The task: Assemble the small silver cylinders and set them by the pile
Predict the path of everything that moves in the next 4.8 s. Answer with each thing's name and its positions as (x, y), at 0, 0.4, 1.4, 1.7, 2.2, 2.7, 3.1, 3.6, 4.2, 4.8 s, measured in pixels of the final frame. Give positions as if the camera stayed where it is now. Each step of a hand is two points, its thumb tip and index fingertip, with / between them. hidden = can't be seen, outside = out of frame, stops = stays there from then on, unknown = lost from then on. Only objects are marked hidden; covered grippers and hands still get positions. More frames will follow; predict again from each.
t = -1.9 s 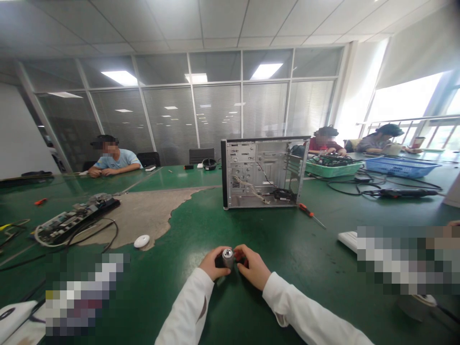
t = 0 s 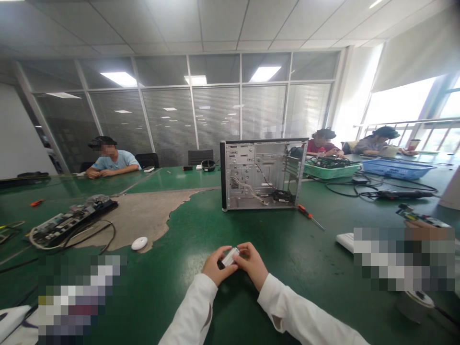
small silver cylinder: (230, 257) (236, 251) (240, 255) (240, 254) (237, 254) (229, 249) (227, 248) (226, 247) (230, 251) (235, 256)
left hand: (235, 267)/(232, 251) (232, 263)/(230, 246) (236, 261)/(236, 249) (237, 263)/(239, 249) (236, 261)/(236, 251) (230, 254)/(227, 247) (228, 251)/(224, 241) (227, 252)/(221, 243) (230, 258)/(228, 246) (231, 262)/(238, 253)
right hand: (235, 256)/(239, 250) (243, 245)/(242, 245) (241, 247)/(236, 253) (240, 246)/(235, 255) (239, 248)/(232, 261) (240, 247)/(231, 262) (243, 245)/(235, 259) (246, 244)/(236, 253) (243, 249)/(241, 245) (242, 250)/(240, 246)

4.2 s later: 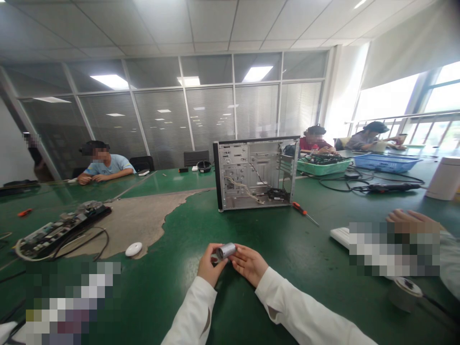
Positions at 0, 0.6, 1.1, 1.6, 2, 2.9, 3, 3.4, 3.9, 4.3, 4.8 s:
small silver cylinder: (225, 252) (231, 257) (234, 257) (226, 251) (223, 251) (228, 255) (228, 254) (226, 255) (223, 256) (226, 255) (228, 257)
left hand: (226, 259)/(223, 247) (227, 264)/(234, 254) (232, 264)/(235, 251) (227, 257)/(221, 243) (223, 253)/(216, 243) (229, 264)/(225, 254) (229, 264)/(225, 254) (227, 264)/(225, 252) (228, 263)/(224, 252) (230, 265)/(228, 252) (232, 268)/(230, 255)
right hand: (239, 249)/(237, 246) (237, 251)/(235, 247) (236, 248)/(232, 253) (236, 248)/(230, 261) (234, 256)/(232, 257) (234, 258)/(234, 248) (234, 260)/(233, 247) (231, 266)/(230, 247) (232, 263)/(228, 250) (233, 255)/(227, 250) (232, 250)/(229, 248)

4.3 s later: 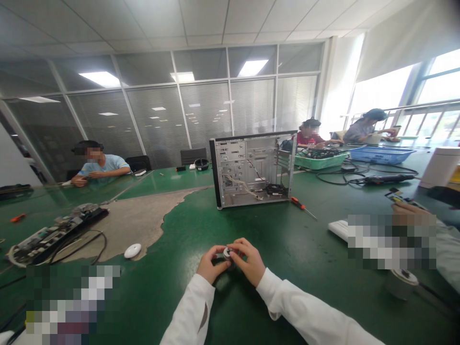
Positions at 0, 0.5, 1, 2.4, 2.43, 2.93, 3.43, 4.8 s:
tiny dark insert piece: hidden (229, 249) (236, 258) stops
left hand: (230, 263)/(228, 251) (232, 266)/(230, 253) (227, 262)/(225, 249) (228, 263)/(224, 250) (228, 263)/(225, 250) (229, 264)/(225, 251) (222, 267)/(229, 257) (219, 259)/(223, 254)
right hand: (233, 254)/(227, 248) (232, 248)/(229, 246) (239, 261)/(236, 256) (250, 250)/(241, 243) (250, 250)/(241, 243) (241, 255)/(234, 242) (231, 273)/(224, 256) unknown

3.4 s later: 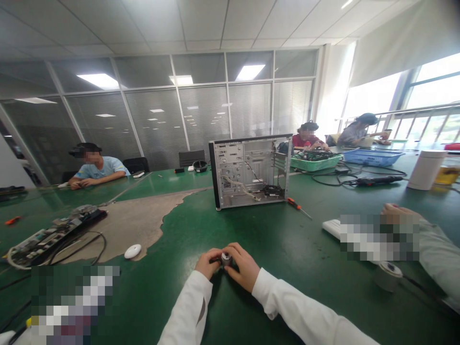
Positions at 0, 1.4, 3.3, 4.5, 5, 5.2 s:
small silver cylinder: (226, 259) hidden (403, 289) stops

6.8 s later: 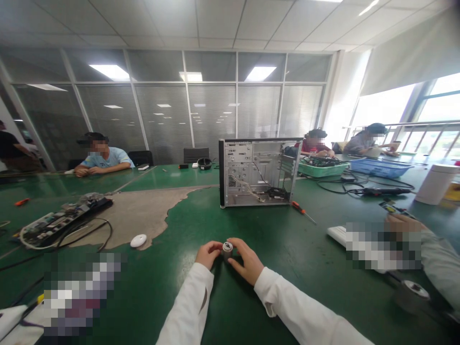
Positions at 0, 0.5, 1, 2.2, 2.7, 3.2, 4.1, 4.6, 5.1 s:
small silver cylinder: (228, 250) (230, 251) (232, 249) (237, 245) (237, 251) (240, 254) (233, 245) (227, 242) (225, 242)
left hand: (220, 253)/(224, 247) (222, 253)/(225, 248) (223, 251)/(227, 248) (225, 250)/(226, 245) (229, 259)/(233, 236) (236, 261)/(239, 245) (234, 251)/(232, 244) (229, 247)/(226, 241) (227, 245)/(224, 240)
right hand: (233, 262)/(228, 242) (233, 258)/(227, 246) (234, 250)/(236, 239) (241, 244)/(238, 236) (239, 246)/(233, 242) (238, 244)/(233, 249) (237, 245)/(231, 254) (238, 245)/(232, 253) (239, 244)/(234, 251)

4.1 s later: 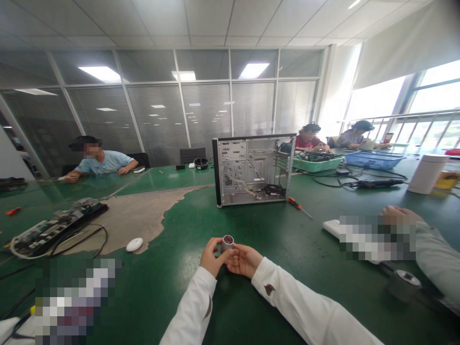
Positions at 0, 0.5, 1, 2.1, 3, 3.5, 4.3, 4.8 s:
left hand: (230, 250)/(228, 244) (225, 246)/(222, 241) (223, 245)/(220, 240) (223, 246)/(219, 241) (225, 253)/(223, 245) (226, 256)/(223, 246) (230, 259)/(228, 249) (230, 262)/(229, 249)
right hand: (233, 244)/(228, 254) (234, 244)/(229, 252) (235, 244)/(230, 250) (238, 243)/(232, 242) (238, 243)/(235, 236) (233, 252)/(229, 240) (233, 255)/(230, 235) (233, 256)/(230, 243)

